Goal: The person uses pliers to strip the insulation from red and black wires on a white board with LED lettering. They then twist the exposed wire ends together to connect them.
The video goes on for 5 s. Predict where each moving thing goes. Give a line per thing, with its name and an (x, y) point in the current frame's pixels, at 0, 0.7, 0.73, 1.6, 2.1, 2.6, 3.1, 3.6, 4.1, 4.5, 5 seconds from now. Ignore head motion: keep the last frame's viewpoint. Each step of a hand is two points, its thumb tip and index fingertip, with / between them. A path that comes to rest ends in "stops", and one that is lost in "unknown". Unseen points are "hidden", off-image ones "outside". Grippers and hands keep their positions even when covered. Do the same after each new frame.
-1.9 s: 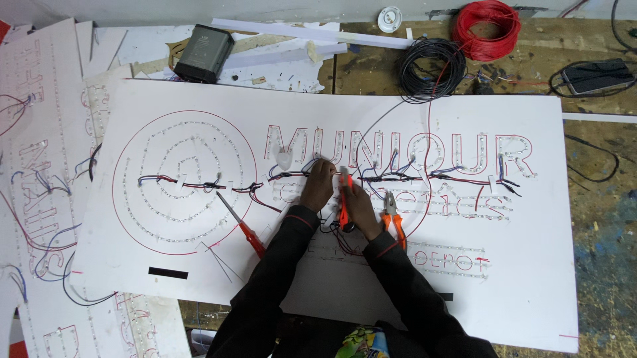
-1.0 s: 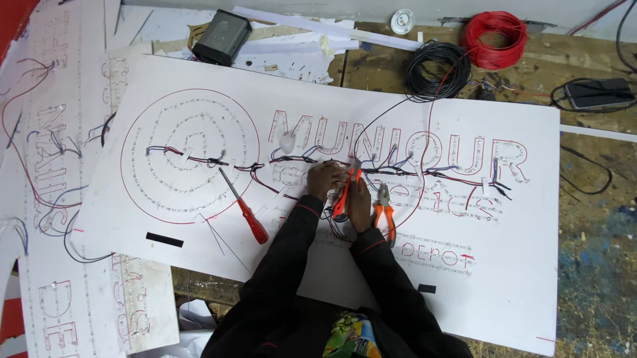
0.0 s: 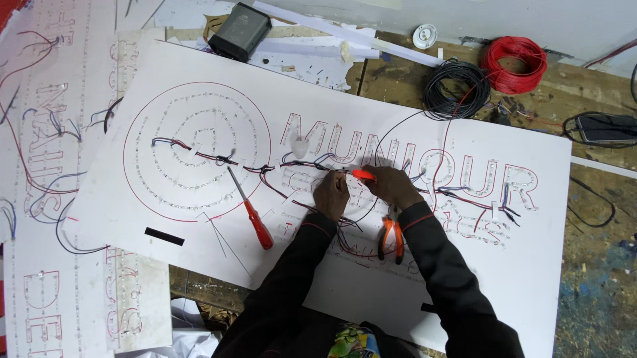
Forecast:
orange utility knife: (362, 175) (360, 175) (360, 175) (359, 174) (369, 172) (371, 199) (359, 196) (357, 201) (351, 201) (349, 201) (364, 188)
left hand: (346, 174)/(345, 177) (344, 175)/(346, 174) (344, 175)/(346, 175) (342, 174)/(344, 177) (325, 172)/(330, 173) (350, 168)/(352, 167) (348, 168)/(344, 169) (350, 168)/(346, 169) (342, 176)/(345, 180) (342, 179)/(349, 180) (346, 166)/(344, 168)
right hand: (359, 183)/(359, 176) (357, 184)/(360, 182) (357, 184)/(360, 182) (354, 184)/(359, 180) (363, 184)/(369, 172) (367, 197)/(367, 198) (352, 193)/(357, 193) (355, 191)/(348, 197) (352, 189)/(346, 195) (353, 185)/(345, 193) (357, 197)/(366, 186)

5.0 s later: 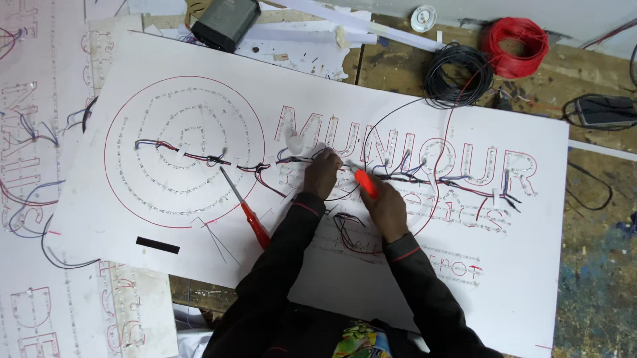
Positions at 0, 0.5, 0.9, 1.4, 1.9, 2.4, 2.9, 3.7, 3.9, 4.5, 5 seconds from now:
orange utility knife: (365, 183) (357, 180) (352, 179) (355, 181) (361, 178) (354, 175) (354, 178) (374, 169) (412, 145) (361, 189) (350, 197)
long black wire lead: (377, 123) (377, 123) (377, 123) (377, 123) (377, 123) (377, 123) (377, 123) (377, 123) (363, 124) (358, 115) (358, 115)
right hand: (358, 192)/(366, 180) (354, 191)/(360, 177) (348, 192)/(356, 174) (350, 192)/(360, 175) (359, 188)/(360, 174) (353, 186)/(353, 175) (353, 187)/(360, 173) (357, 181)/(372, 178) (390, 136)/(398, 138) (360, 176)/(355, 190) (349, 184)/(342, 191)

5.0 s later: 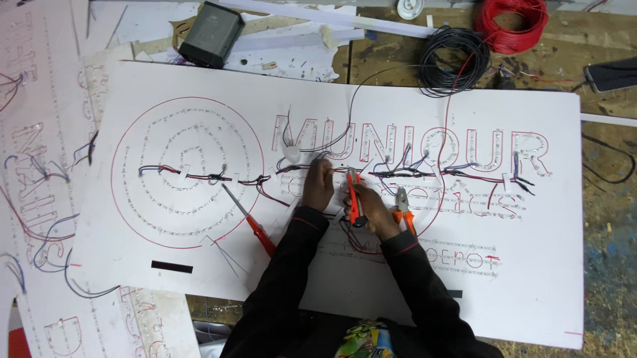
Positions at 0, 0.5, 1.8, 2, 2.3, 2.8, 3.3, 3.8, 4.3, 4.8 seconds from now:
orange utility knife: (354, 198) (374, 191) (372, 188) (372, 189) (372, 188) (371, 188) (371, 189) (364, 195) (350, 197) (346, 197)
left hand: (334, 168)/(336, 166) (335, 163)/(337, 161) (340, 171)/(349, 162) (344, 171)/(350, 168) (352, 162)/(353, 167) (351, 169)/(353, 166) (354, 169)/(353, 165) (351, 164)/(350, 165) stops
right hand: (352, 186)/(345, 194) (369, 177)/(367, 182) (366, 184)/(365, 191) (365, 184)/(364, 190) (365, 184)/(365, 190) (364, 184)/(363, 189) (365, 184)/(364, 187) (365, 183)/(357, 195) (345, 185)/(340, 203) (347, 186)/(338, 203)

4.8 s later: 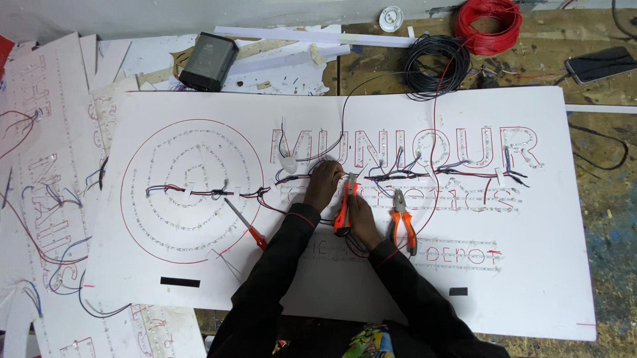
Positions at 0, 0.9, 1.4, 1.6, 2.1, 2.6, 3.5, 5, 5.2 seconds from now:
orange utility knife: (346, 204) (345, 205) (347, 204) (348, 203) (330, 200) (403, 184) stops
left hand: (351, 170)/(347, 169) (339, 192)/(344, 197) (340, 195)/(344, 201) (341, 195)/(345, 200) (321, 190)/(323, 190) (349, 172)/(349, 173) (351, 173)/(355, 172) (353, 176)/(355, 173) (354, 170)/(357, 168)
right hand: (346, 193)/(339, 211) (342, 188)/(346, 213) (343, 182)/(347, 209) (341, 186)/(344, 211) (321, 189)/(328, 208) (392, 181)/(403, 179) (401, 179)/(404, 190) stops

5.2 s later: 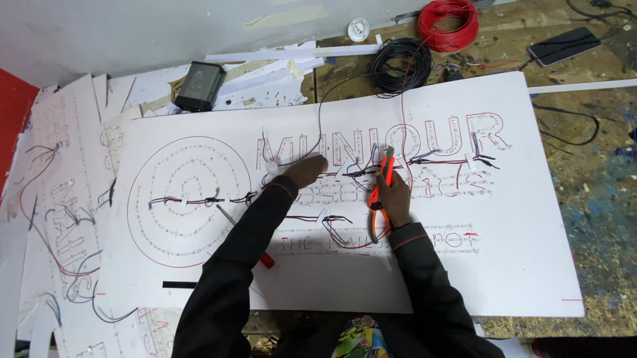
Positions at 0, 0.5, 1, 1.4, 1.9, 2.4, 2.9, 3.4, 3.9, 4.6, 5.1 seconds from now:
orange utility knife: (382, 179) (383, 179) (383, 180) (383, 180) (384, 180) (383, 180) (383, 180) (385, 180) (395, 171) (423, 145) (423, 145)
small translucent plastic piece: (272, 168) (272, 168) (272, 168) (272, 168) (272, 168) (272, 168) (272, 168) (272, 168) (272, 168) (257, 132) hidden
left hand: (333, 169)/(336, 167) (328, 176)/(332, 170) (332, 181)/(333, 175) (330, 180)/(331, 174) (333, 179)/(328, 175) (335, 177)/(337, 173) (334, 174)/(338, 165) (328, 169)/(327, 166) (323, 204)/(316, 210) (265, 131)/(252, 121) (272, 158)/(256, 140)
right hand: (375, 172)/(380, 183) (376, 173)/(381, 185) (376, 172)/(382, 185) (376, 172)/(381, 185) (375, 173)/(381, 185) (375, 173)/(381, 186) (374, 174)/(380, 186) (374, 175)/(380, 185) (388, 168)/(391, 168) (337, 174)/(340, 168) (372, 197)/(383, 181)

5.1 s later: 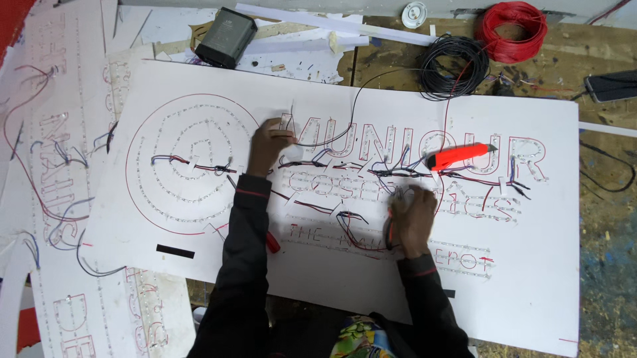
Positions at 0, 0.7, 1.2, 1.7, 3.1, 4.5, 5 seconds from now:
left hand: (299, 139)/(284, 114) (271, 123)/(243, 97) (311, 110)/(290, 103) (347, 153)/(348, 155) (353, 158)/(350, 161) (354, 167)/(353, 163) (355, 164)/(352, 159)
right hand: (394, 199)/(408, 185) (382, 203)/(400, 189) (345, 168)/(347, 161) (343, 166)/(342, 163) (340, 166)/(344, 168) (346, 166)/(348, 168) (344, 161)/(348, 162)

